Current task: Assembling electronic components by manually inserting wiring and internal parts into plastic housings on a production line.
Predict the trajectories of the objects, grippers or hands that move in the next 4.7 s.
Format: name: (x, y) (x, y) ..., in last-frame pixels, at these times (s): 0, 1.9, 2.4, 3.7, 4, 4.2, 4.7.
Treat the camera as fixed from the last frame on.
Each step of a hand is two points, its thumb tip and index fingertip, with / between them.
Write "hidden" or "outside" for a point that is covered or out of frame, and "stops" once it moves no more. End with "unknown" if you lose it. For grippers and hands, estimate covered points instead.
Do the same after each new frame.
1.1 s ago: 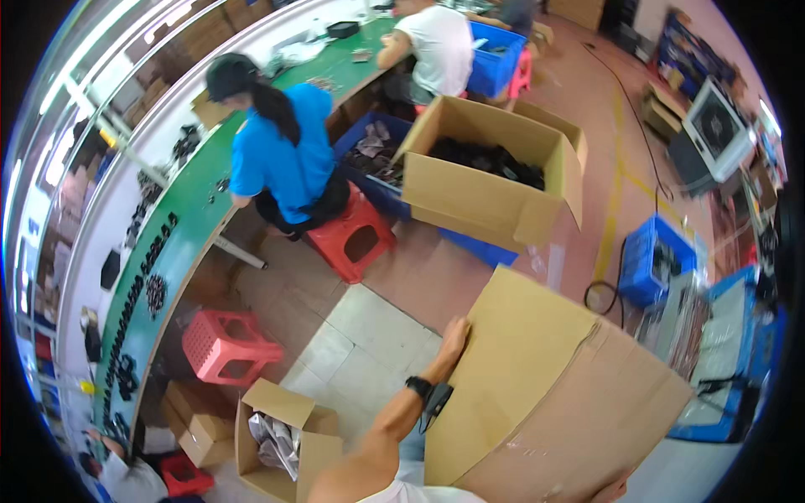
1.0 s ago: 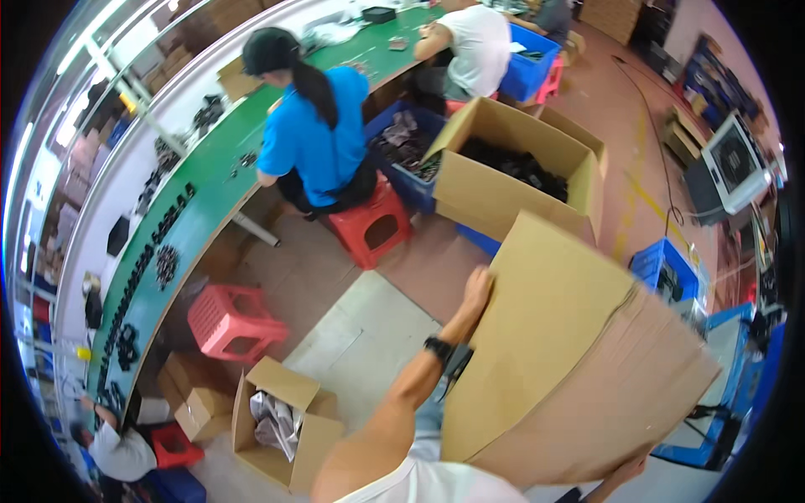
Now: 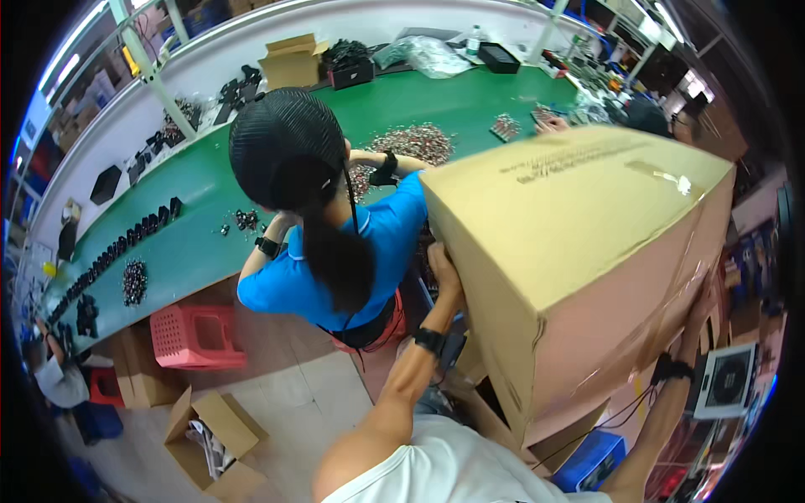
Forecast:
taped cardboard box: (579, 277) (514, 248) (521, 259) stops
open cardboard box of black housings: (497, 415) (497, 415) (519, 387) (379, 431) (348, 427) (326, 426) (253, 412)
left hand: (445, 244)/(453, 247) (428, 285)/(442, 288) (488, 353)/(481, 340) outside outside outside outside
right hand: (710, 273)/(700, 267) (566, 262)/(581, 252) (588, 429)/(605, 432) (486, 455)/(494, 446) (426, 439)/(429, 429) (381, 427)/(383, 418) (251, 394)/(257, 382)

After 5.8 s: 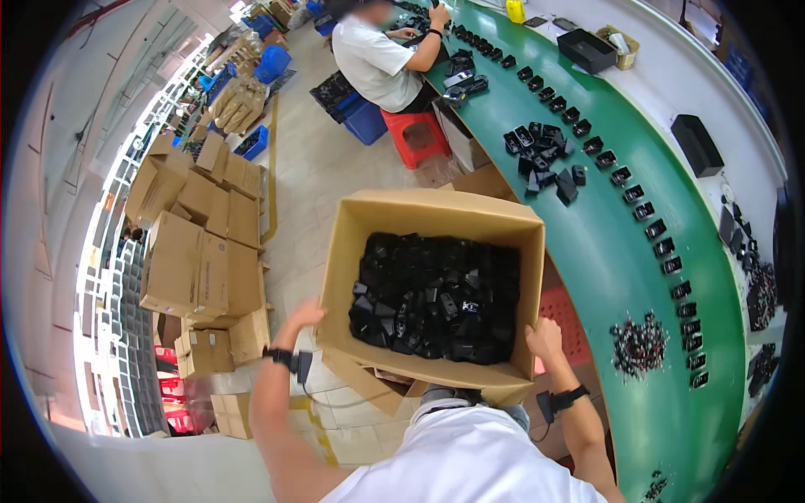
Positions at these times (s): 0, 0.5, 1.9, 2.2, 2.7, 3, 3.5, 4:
open cardboard box of black housings: (434, 292) (452, 228) (430, 221) (434, 226) (434, 228) (436, 228) (430, 220) (430, 224)
left hand: (324, 313)/(324, 304) (371, 196)/(371, 193) (389, 303)/(379, 281) (384, 313)/(373, 290) (382, 317)/(370, 293) (384, 316)/(375, 292) (377, 316)/(367, 292) (395, 301)/(377, 282)
right hand: (524, 327)/(533, 331) (459, 329)/(461, 336) (534, 156)/(524, 142) (522, 167)/(509, 152) (523, 164)/(512, 151) (520, 163)/(513, 152) (472, 213)/(490, 186) (502, 231)/(506, 222)

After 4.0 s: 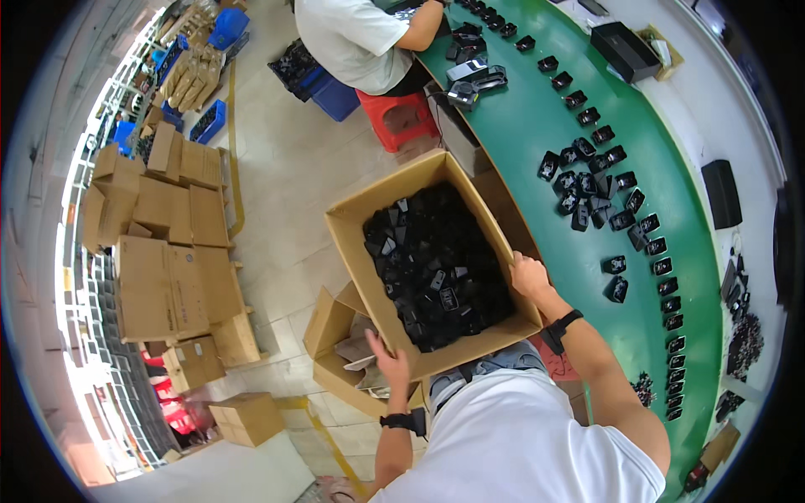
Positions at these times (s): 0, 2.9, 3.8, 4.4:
open cardboard box of black housings: (434, 267) (476, 266) stops
left hand: (395, 345)/(374, 327) outside (562, 347)/(570, 317) (567, 348)/(574, 320)
right hand: (512, 266)/(517, 255) (545, 404)/(545, 400) (469, 352)/(469, 348) (536, 325)/(540, 319)

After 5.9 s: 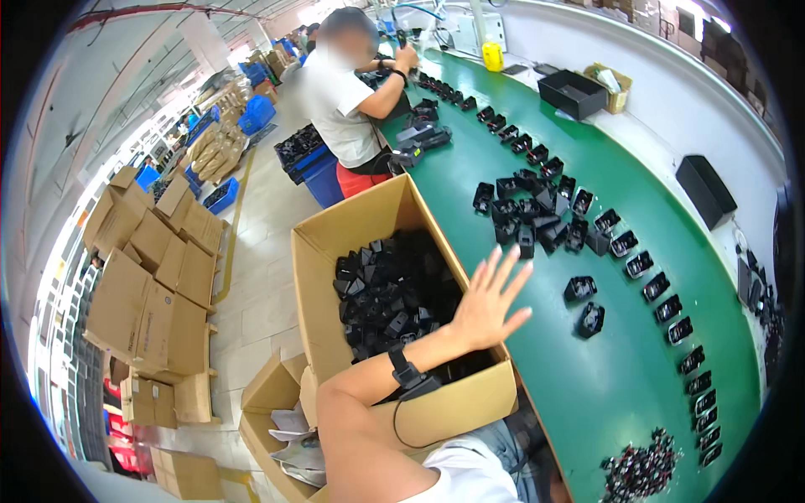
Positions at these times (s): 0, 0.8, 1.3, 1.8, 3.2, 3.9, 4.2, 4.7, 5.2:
pile of black plastic housings: (526, 209) (526, 209) (526, 218) (519, 242) stops
black plastic housing: hidden hidden (578, 247) (586, 311) (606, 403) (615, 395) (614, 399) (617, 413) (624, 417)
left hand: (526, 312)/(525, 265) (542, 137)/(535, 117) (551, 212)/(551, 200) (557, 260)/(567, 243) (602, 419)/(632, 398) (609, 406)/(644, 381) (605, 406)/(640, 383) (606, 421)/(640, 394) (617, 420)/(635, 410)
right hand: (567, 444)/(583, 431) outside/(544, 478) (558, 256)/(581, 225) (577, 317)/(590, 289) (632, 427)/(641, 423) (631, 418)/(652, 398) (626, 421)/(640, 410) (636, 421)/(643, 416) (630, 431)/(642, 427)

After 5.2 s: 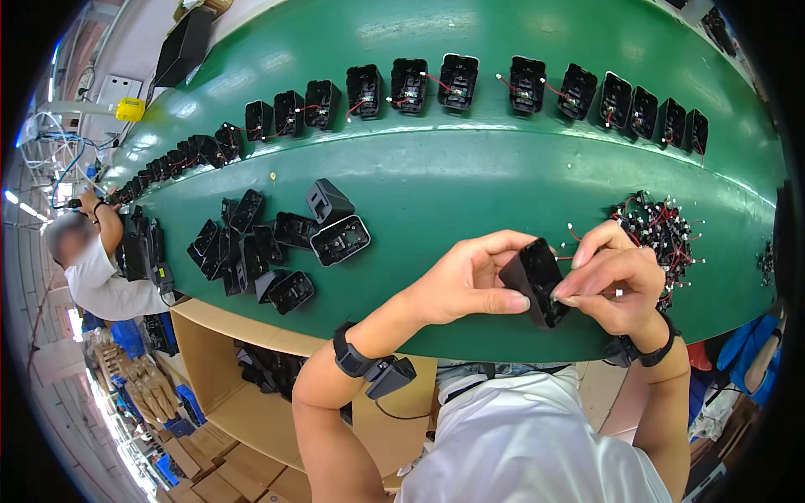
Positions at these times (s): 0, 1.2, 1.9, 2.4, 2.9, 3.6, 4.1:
black plastic housing: (537, 282) (552, 270) (718, 145) (704, 144) stops
black plastic housing: (340, 239) (340, 239) (339, 235) (363, 253) (487, 236) (502, 217) (492, 253)
small circuit board with red wires: hidden hidden hidden hidden (546, 271) (535, 230) (505, 270)
left hand: (524, 313)/(547, 249) (531, 297)/(537, 240) (343, 268)/(335, 218) (377, 272)/(375, 229) (493, 260)/(490, 214) (515, 262)/(505, 188) (484, 305)/(501, 212)
right hand: (563, 298)/(575, 289) (591, 282)/(537, 268) (714, 173)/(724, 161) (699, 208)/(704, 179) (541, 277)/(545, 263) (552, 235)/(553, 225) (530, 269)/(524, 261)

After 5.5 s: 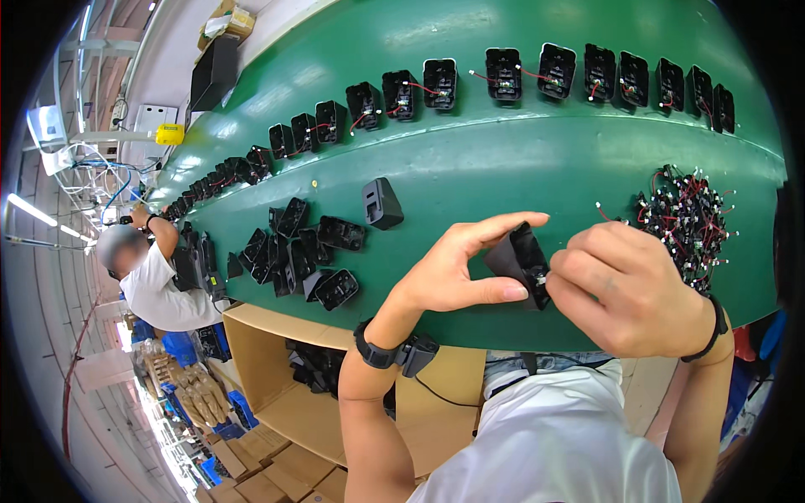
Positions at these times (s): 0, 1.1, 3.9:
black plastic housing: (293, 216) (293, 216) (310, 196)
left hand: (523, 299)/(541, 222) (530, 293)/(542, 214) (279, 256)/(229, 242)

